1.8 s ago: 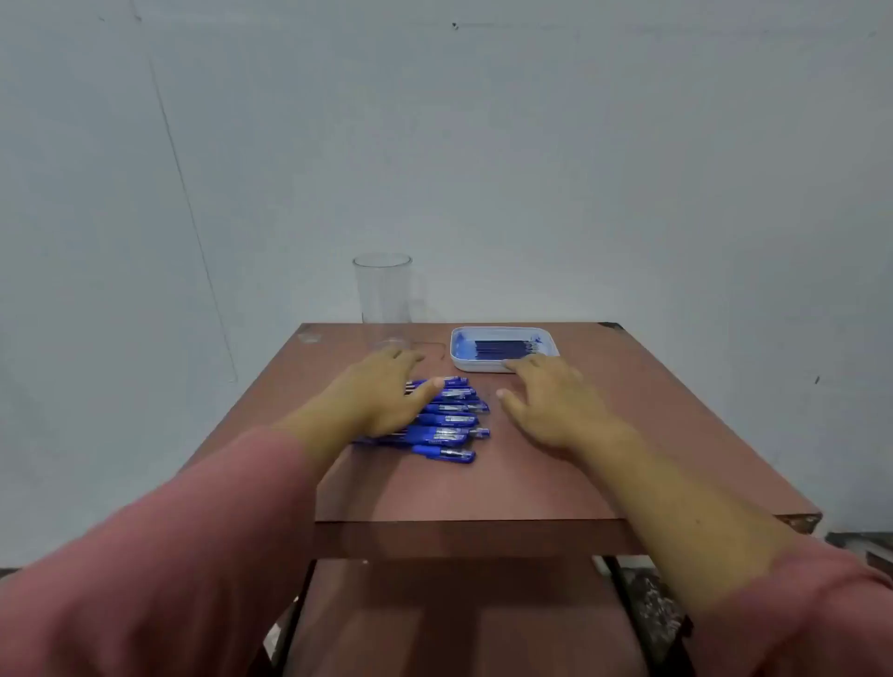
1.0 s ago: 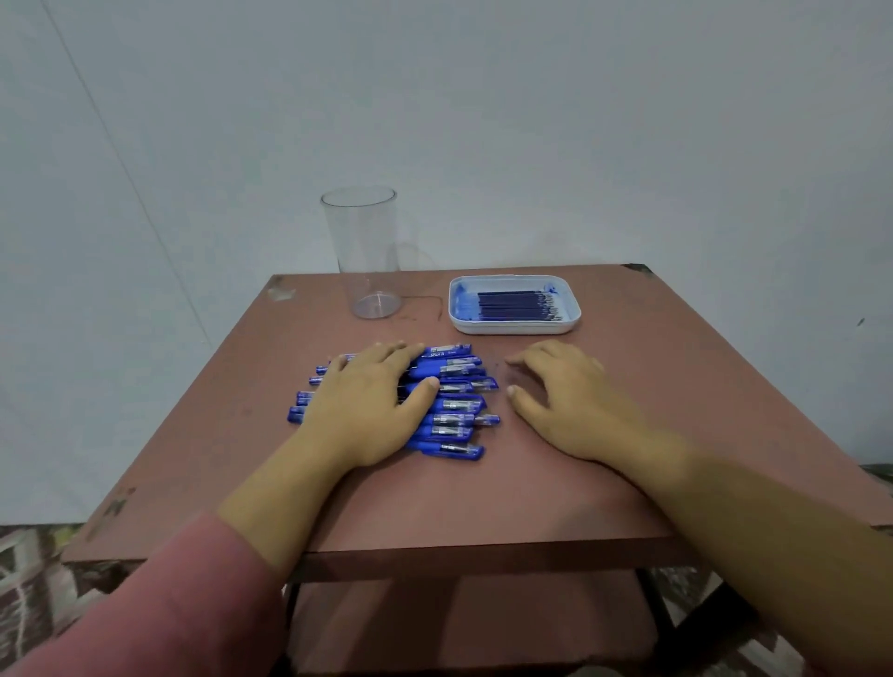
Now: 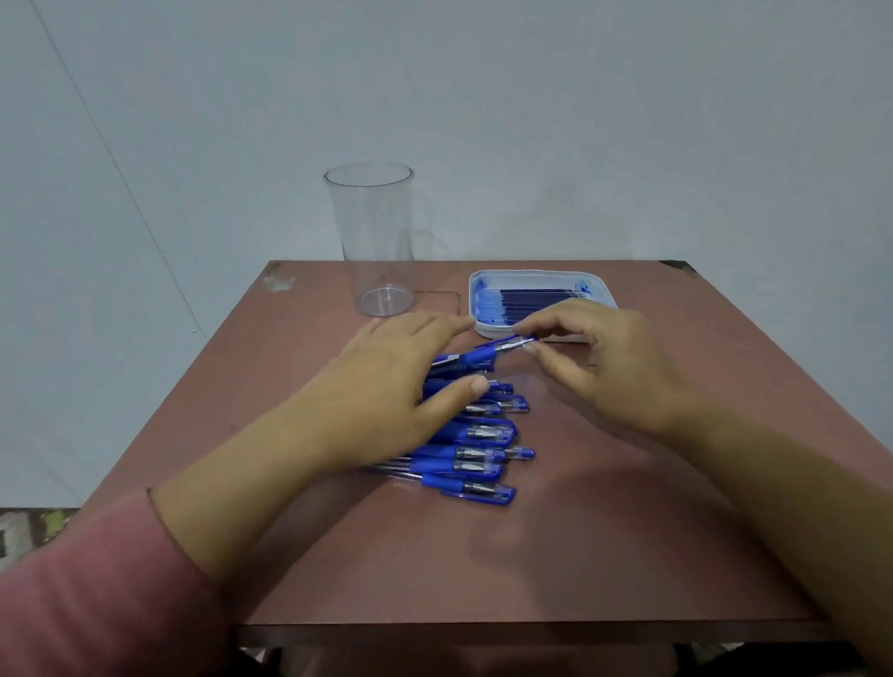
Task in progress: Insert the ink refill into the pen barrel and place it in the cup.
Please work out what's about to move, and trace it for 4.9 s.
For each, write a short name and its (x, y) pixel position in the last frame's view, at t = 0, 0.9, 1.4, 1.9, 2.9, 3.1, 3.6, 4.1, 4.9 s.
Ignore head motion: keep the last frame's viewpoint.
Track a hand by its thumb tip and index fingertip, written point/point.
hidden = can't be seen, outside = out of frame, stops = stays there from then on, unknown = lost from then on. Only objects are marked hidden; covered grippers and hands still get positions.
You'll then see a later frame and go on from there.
blue gel pen: (460, 359) (475, 361) (475, 365) (481, 364) (456, 366) stops
blue pen cap: (511, 343) (530, 356) (528, 360) (544, 357) hidden hidden hidden hidden hidden
left hand: (486, 375)/(478, 315) (492, 367)/(506, 340) (489, 365)/(508, 347) (480, 361)/(514, 341) (475, 370)/(489, 343) stops
right hand: (529, 346)/(513, 326) (530, 362)/(524, 335) (531, 360)/(524, 340) (547, 353)/(540, 340) (515, 367)/(509, 348) (516, 365)/(513, 356) (514, 367)/(513, 355) (519, 360)/(519, 347) (516, 370)/(510, 353)

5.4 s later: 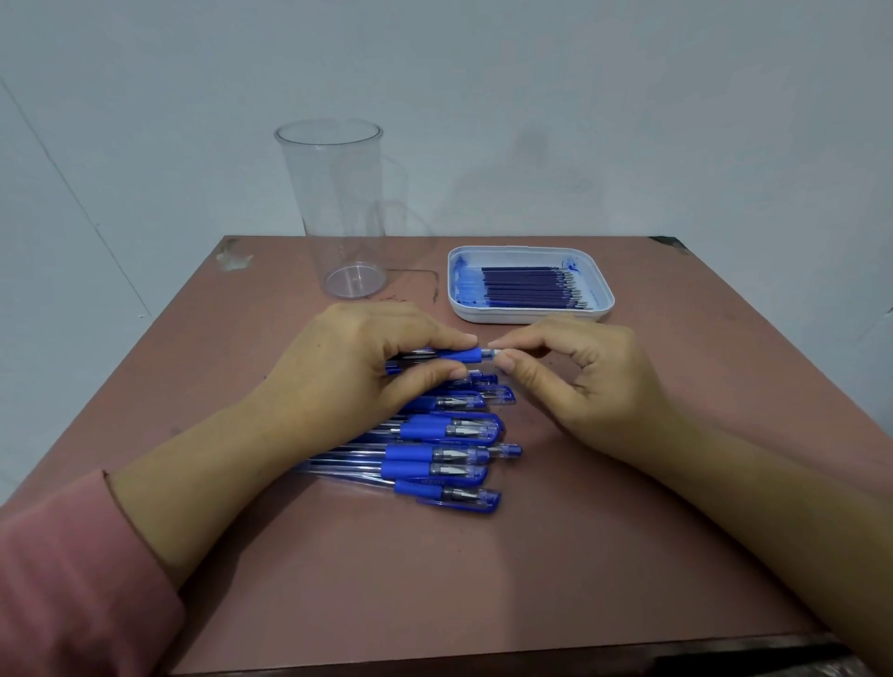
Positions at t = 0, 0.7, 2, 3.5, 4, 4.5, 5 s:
blue gel pen: (437, 356) (423, 347) (427, 351) (427, 346) (420, 341) stops
silver pen tip cone: (497, 353) (539, 347) hidden (529, 363) stops
blue ink refill: hidden (485, 342) (532, 352) (542, 346) (555, 352) stops
left hand: (464, 360)/(476, 333) (446, 353)/(458, 326) (456, 362)/(467, 327) (448, 356)/(459, 328) (450, 353)/(455, 326) (441, 351)/(448, 325) (440, 351)/(451, 322)
right hand: (501, 349)/(491, 340) (546, 342)/(531, 339) (530, 354)/(516, 335) (554, 349)/(539, 335) (541, 295)/(526, 278) (520, 296)/(514, 295) (522, 294)/(515, 288)

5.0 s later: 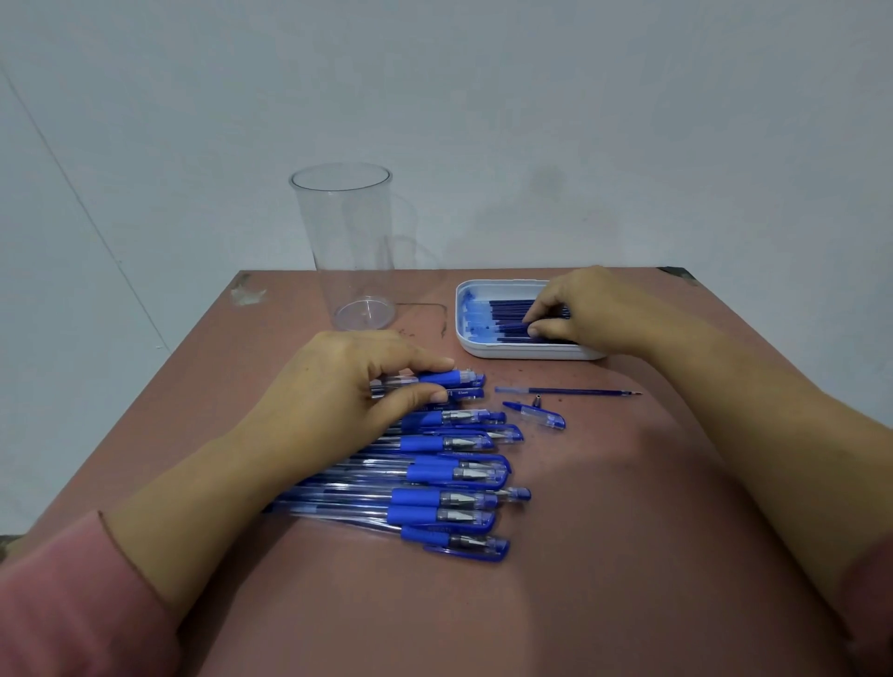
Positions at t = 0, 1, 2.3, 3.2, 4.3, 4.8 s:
blue gel pen: (421, 380) (409, 363) (422, 383) (424, 382) (430, 385) (433, 388)
silver pen tip cone: (537, 402) (537, 402) hidden (528, 399) (490, 381) (487, 384)
blue ink refill: (537, 336) (556, 367) (501, 378) (486, 379) hidden hidden
left hand: (447, 392)/(458, 361) (434, 372)/(441, 340) (449, 391)/(460, 363) (448, 393)/(461, 364) (450, 397)/(466, 366) (452, 397)/(469, 367)
right hand: (529, 328)/(523, 322) (545, 377)/(536, 358) (511, 383)/(494, 355) (533, 415)/(526, 389) (490, 386)/(484, 367) (487, 384)/(477, 360)

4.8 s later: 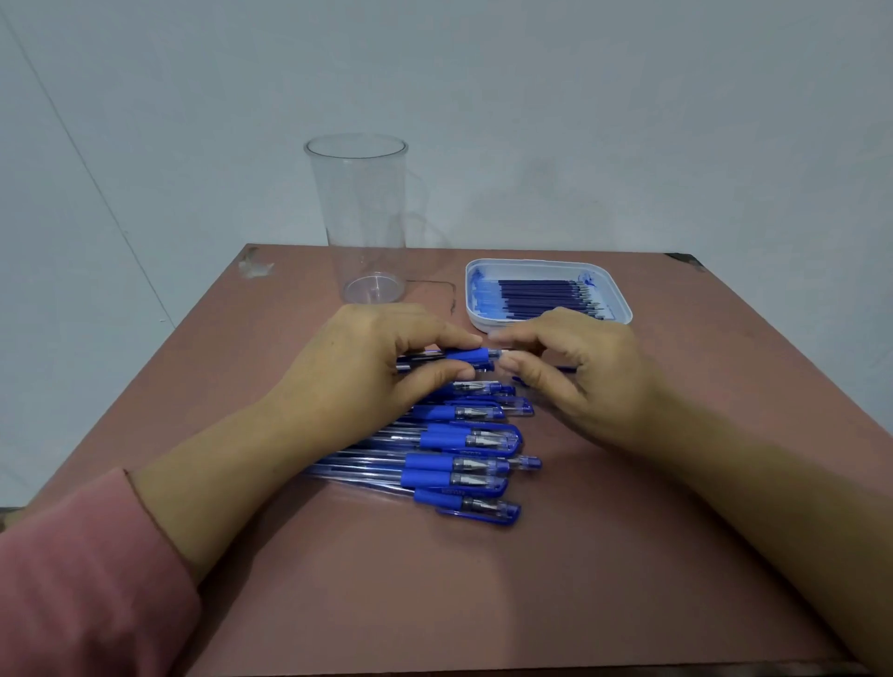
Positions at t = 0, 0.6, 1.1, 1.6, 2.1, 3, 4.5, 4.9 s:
blue gel pen: (446, 357) (444, 359) (445, 356) (444, 356) (445, 360) (434, 344) (487, 311) (484, 152)
blue pen cap: hidden hidden hidden hidden hidden (540, 387) (560, 287) (568, 135)
left hand: (466, 366)/(483, 338) (470, 370)/(481, 339) (466, 366)/(483, 334) (466, 365)/(482, 335) (467, 368)/(484, 338) (441, 351)/(470, 323) (430, 402)/(405, 303) (428, 434)/(405, 343)
right hand: (501, 355)/(490, 332) (504, 352)/(502, 347) (501, 361)/(504, 338) (504, 354)/(499, 343) (505, 359)/(500, 346) (543, 399)/(544, 385) (541, 298)/(539, 284) (550, 137)/(551, 119)

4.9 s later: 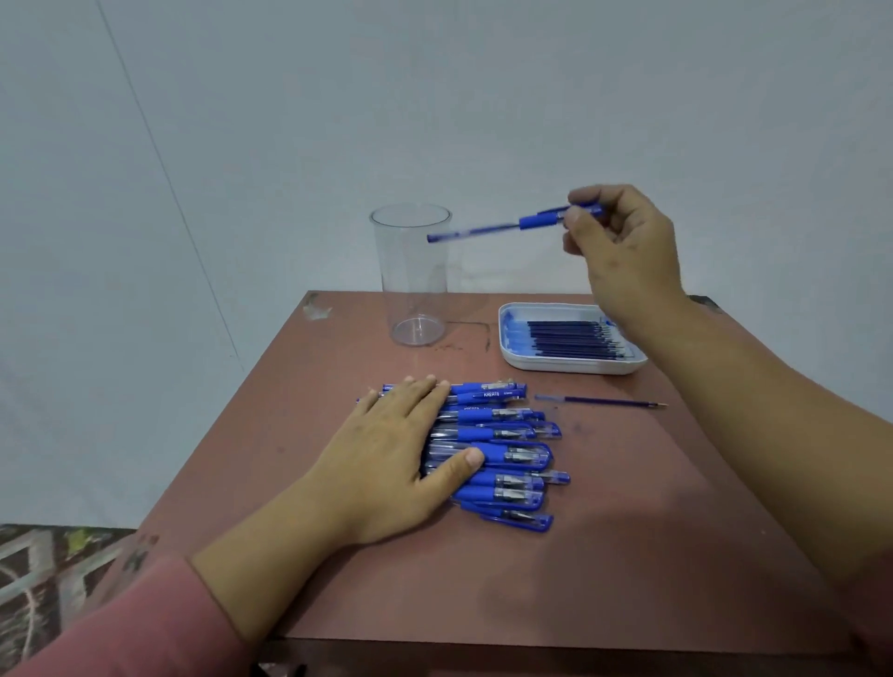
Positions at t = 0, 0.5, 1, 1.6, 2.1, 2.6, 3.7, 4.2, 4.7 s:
blue gel pen: (516, 225) (425, 229) (422, 279) stops
blue pen cap: (583, 212) (454, 187) hidden hidden hidden hidden hidden hidden hidden
blue gel pen: (463, 388) (463, 388) (463, 388) (463, 388) (507, 354) (495, 362) (492, 372) (475, 376) (484, 377)
blue pen cap: hidden hidden hidden (504, 386) (552, 350) (540, 356) (550, 357) (577, 409) (574, 414)
left hand: (474, 450)/(450, 376) (470, 448)/(450, 369) (473, 449)/(452, 371) (473, 446)/(454, 373) (518, 371)/(521, 326) (506, 368)/(515, 347) (489, 369)/(522, 348) (485, 383)/(499, 360) (492, 386)/(511, 357)
right hand: (570, 211)/(570, 199) (453, 194)/(459, 178) (489, 282)/(486, 271) (509, 401)/(499, 388) (556, 351)/(553, 350) (535, 370)/(527, 340) (555, 362)/(548, 350) (579, 422)/(582, 409) (543, 376)/(537, 374)

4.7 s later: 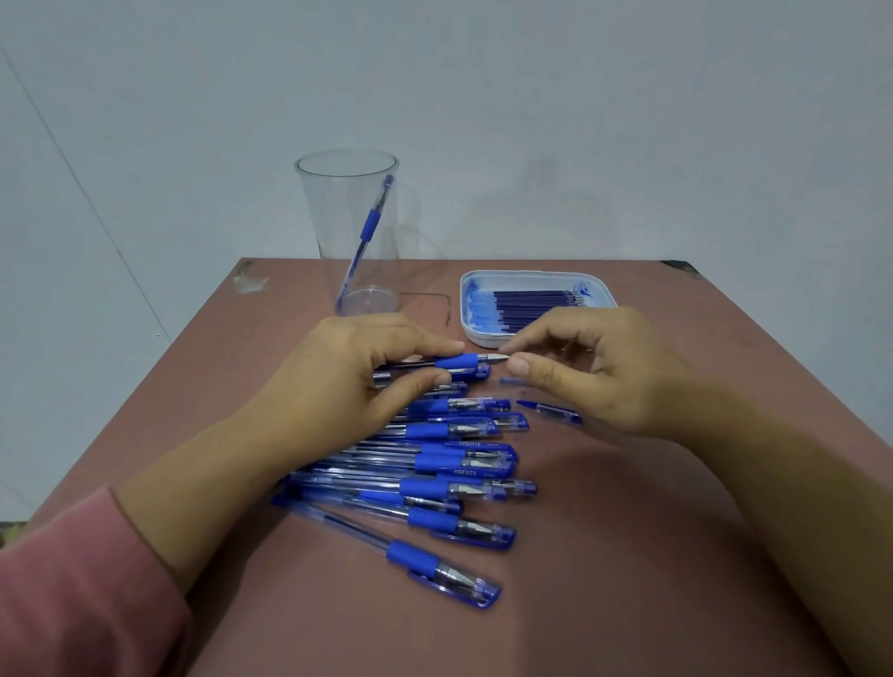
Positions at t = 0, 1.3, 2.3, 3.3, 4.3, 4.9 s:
silver pen tip cone: (495, 357) (490, 348) (485, 359) (493, 354) (515, 391) (515, 391)
blue ink refill: hidden hidden hidden hidden (496, 353) (514, 352)
right hand: (506, 361)/(500, 358) (490, 362)/(486, 345) (483, 368)/(478, 354) (493, 360)/(482, 348) (510, 359)/(499, 333) (501, 365)/(489, 355)

